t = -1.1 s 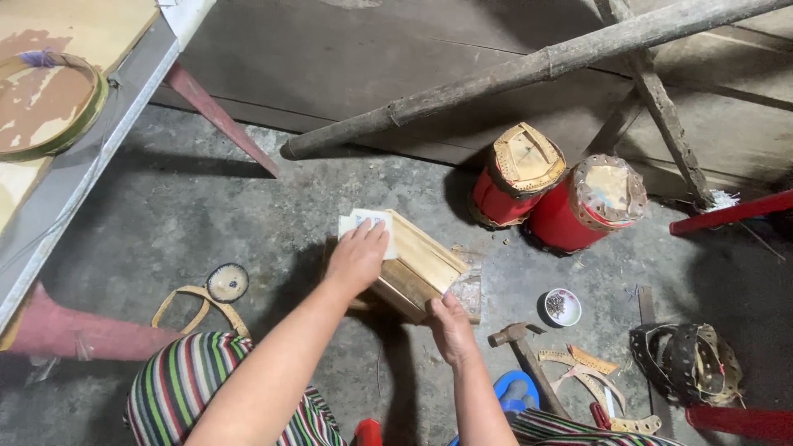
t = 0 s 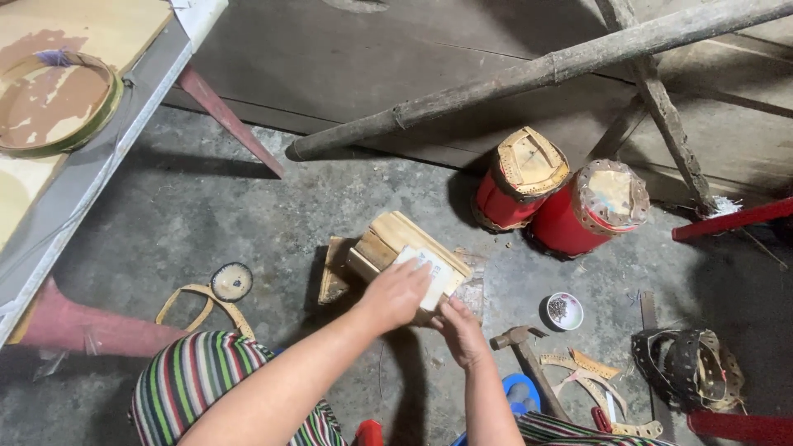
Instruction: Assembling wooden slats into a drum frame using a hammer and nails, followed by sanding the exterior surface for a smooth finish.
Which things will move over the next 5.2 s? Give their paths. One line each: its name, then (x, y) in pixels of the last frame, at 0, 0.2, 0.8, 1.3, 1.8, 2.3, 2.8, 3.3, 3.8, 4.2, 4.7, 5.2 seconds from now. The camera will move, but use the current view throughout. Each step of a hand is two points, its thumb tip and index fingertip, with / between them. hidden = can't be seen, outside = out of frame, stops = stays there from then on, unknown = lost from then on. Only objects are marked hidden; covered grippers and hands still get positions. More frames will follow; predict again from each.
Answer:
sandpaper sheet: (424, 275) (400, 257) (386, 341) (394, 357) (395, 357) (393, 357) (391, 337) (375, 245) (417, 281) (430, 297) (432, 298) (431, 289)
left hand: (417, 293)/(427, 279) (394, 275)/(395, 262) (358, 357)/(361, 360) (375, 376)/(374, 382) (377, 377)/(381, 380) (376, 374)/(376, 382) (372, 353)/(376, 356) (375, 272)/(379, 256) (405, 296)/(426, 282) (421, 316)/(435, 306) (426, 313)/(437, 311) (417, 311)/(436, 291)
right hand: (437, 301)/(437, 293) (445, 302)/(444, 298) (455, 263)/(458, 249) (408, 245)/(418, 225) (397, 259)/(403, 238) (399, 254)/(409, 244) (455, 253)/(464, 245) (451, 276)/(452, 285) (433, 306)/(435, 297) (431, 307)/(431, 297) (429, 309)/(427, 299) (426, 311)/(423, 304)

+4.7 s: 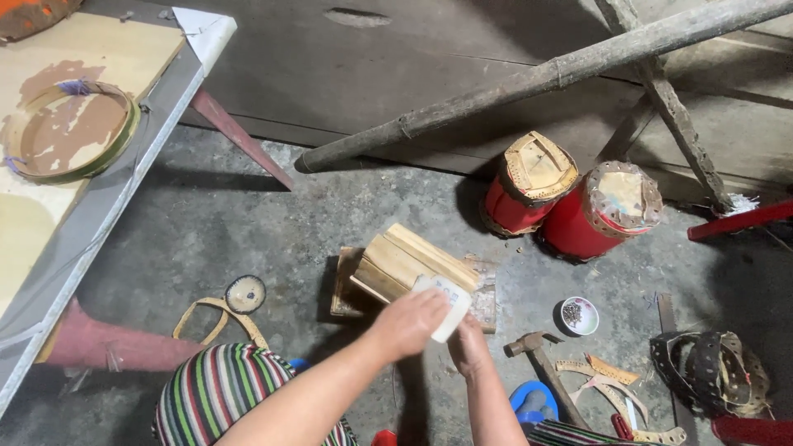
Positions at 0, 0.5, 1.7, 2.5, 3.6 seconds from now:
sandpaper sheet: (442, 304) (442, 294) (399, 225) (354, 266) (404, 278)
left hand: (436, 319)/(448, 316) (427, 317)/(446, 296) (394, 244)/(402, 228) (354, 267)/(358, 284) (386, 297)/(398, 288)
right hand: (440, 314)/(437, 304) (437, 317)/(434, 310) (440, 318)/(439, 298) (456, 298)/(452, 283) (419, 306)/(422, 259)

